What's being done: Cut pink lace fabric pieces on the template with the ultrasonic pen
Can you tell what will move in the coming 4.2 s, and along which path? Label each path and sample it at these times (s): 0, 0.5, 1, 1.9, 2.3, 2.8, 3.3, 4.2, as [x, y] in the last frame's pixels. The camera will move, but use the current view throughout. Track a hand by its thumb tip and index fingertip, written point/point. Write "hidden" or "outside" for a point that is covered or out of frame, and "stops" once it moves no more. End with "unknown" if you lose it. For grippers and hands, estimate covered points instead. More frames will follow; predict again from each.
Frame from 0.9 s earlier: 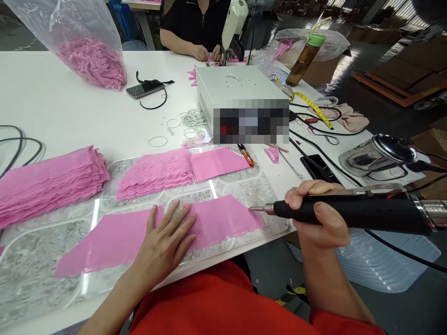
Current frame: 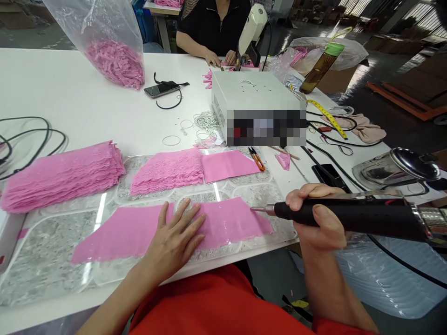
black ultrasonic pen: [360, 214] [349, 212] [309, 203] [283, 201] [271, 201] [265, 202] [256, 210] [250, 212]
left hand: [198, 231]/[206, 217] [199, 233]/[206, 219] [194, 235]/[200, 220] [197, 240]/[199, 224] [197, 242]/[197, 225] [194, 249]/[196, 230] [194, 276]/[199, 256] [196, 279]/[199, 255]
right hand: [316, 206]/[312, 197] [313, 205]/[311, 197] [277, 196]/[277, 190] [257, 197]/[259, 193] [243, 197]/[244, 190] [238, 199]/[238, 192] [231, 207]/[229, 197] [226, 209]/[228, 202]

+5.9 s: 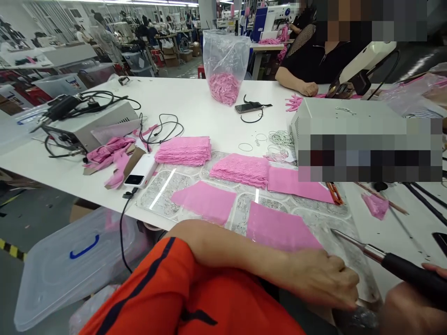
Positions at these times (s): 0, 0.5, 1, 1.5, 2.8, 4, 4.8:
black ultrasonic pen: hidden hidden [404, 255] outside [373, 272] stops
layered pink lace panel: [206, 201] [206, 201] [206, 201] [206, 201] [203, 205] [182, 145] [188, 149]
layered pink lace panel: [281, 229] [281, 229] [281, 229] [275, 220] [203, 206] [182, 144] [187, 148]
left hand: [348, 290]/[336, 289] [351, 280]/[342, 285] [275, 249]/[273, 252] [330, 257]/[333, 261] [175, 202]/[178, 195] [163, 150]/[166, 152] [179, 163]/[183, 147]

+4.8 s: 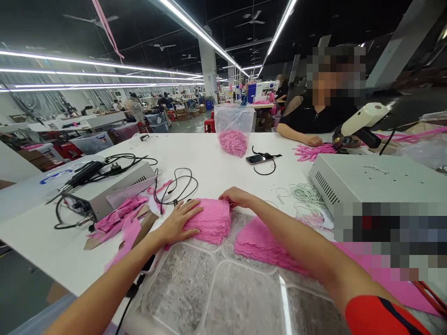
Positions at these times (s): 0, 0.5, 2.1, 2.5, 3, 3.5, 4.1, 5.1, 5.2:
layered pink lace panel: [208, 210] [208, 216] [209, 219] [209, 219] hidden hidden hidden hidden hidden
layered pink lace panel: [208, 210] [208, 216] [209, 219] [209, 219] hidden hidden hidden hidden hidden
pink lace piece: hidden hidden hidden hidden [273, 234] [270, 237] [258, 265] [242, 309] [242, 309]
left hand: [199, 230]/[203, 208] [197, 234]/[203, 211] [194, 238]/[204, 218] [193, 239]/[202, 218] [252, 232]/[252, 227] unknown

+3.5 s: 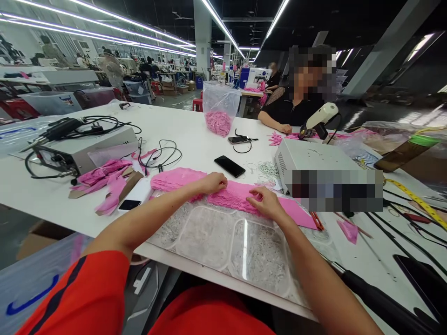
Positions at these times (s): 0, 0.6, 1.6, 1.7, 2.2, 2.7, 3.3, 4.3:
pink lace piece: [234, 193] [221, 206] [207, 228] stops
pink lace piece: hidden hidden [230, 192] [231, 192] [227, 190] [242, 188] [273, 242] [273, 258]
right hand: [247, 197]/[248, 193] [239, 219]/[234, 220] [239, 197]/[236, 194] [239, 197]/[236, 194] [228, 193]/[229, 186] [239, 172]/[239, 173] [309, 246]/[305, 240] [312, 235]/[310, 237]

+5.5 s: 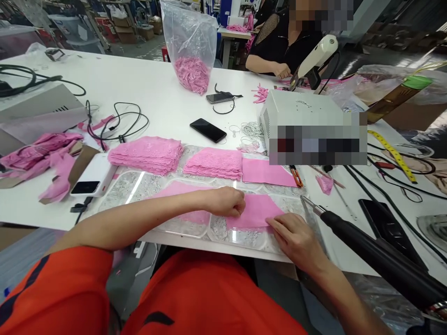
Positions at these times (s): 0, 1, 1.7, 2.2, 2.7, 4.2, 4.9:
plain pink mesh piece: [257, 210] [256, 211] [251, 205] [209, 204] [180, 212] [181, 209] [181, 202]
left hand: [235, 214]/[235, 219] [230, 218]/[231, 227] [229, 212]/[229, 218] [202, 177]/[210, 189] [178, 188]/[181, 190] [165, 196]/[171, 190] [162, 190]/[172, 184]
right hand: [276, 226]/[265, 221] [271, 230]/[265, 224] [280, 214]/[274, 210] [210, 189]/[204, 191] [197, 192]/[194, 194] [214, 216]/[218, 223] [215, 190]/[215, 194]

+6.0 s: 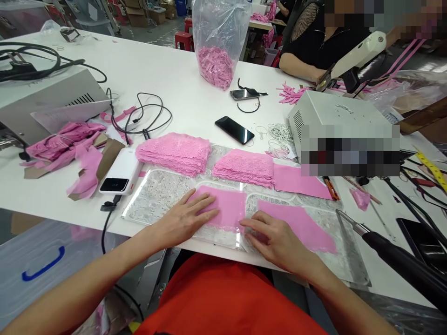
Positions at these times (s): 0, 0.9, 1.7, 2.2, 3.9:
black ultrasonic pen: [405, 268] [405, 268] [405, 268] [405, 268] [446, 297]
left hand: [199, 217]/[218, 212] [260, 238]/[273, 228] [277, 245]/[292, 231] [315, 252]/[330, 243] [318, 255]/[328, 246]
right hand: [251, 232]/[240, 228] [334, 239]/[325, 229] [354, 257]/[342, 246] [350, 266]/[342, 251] [383, 260]/[441, 255]

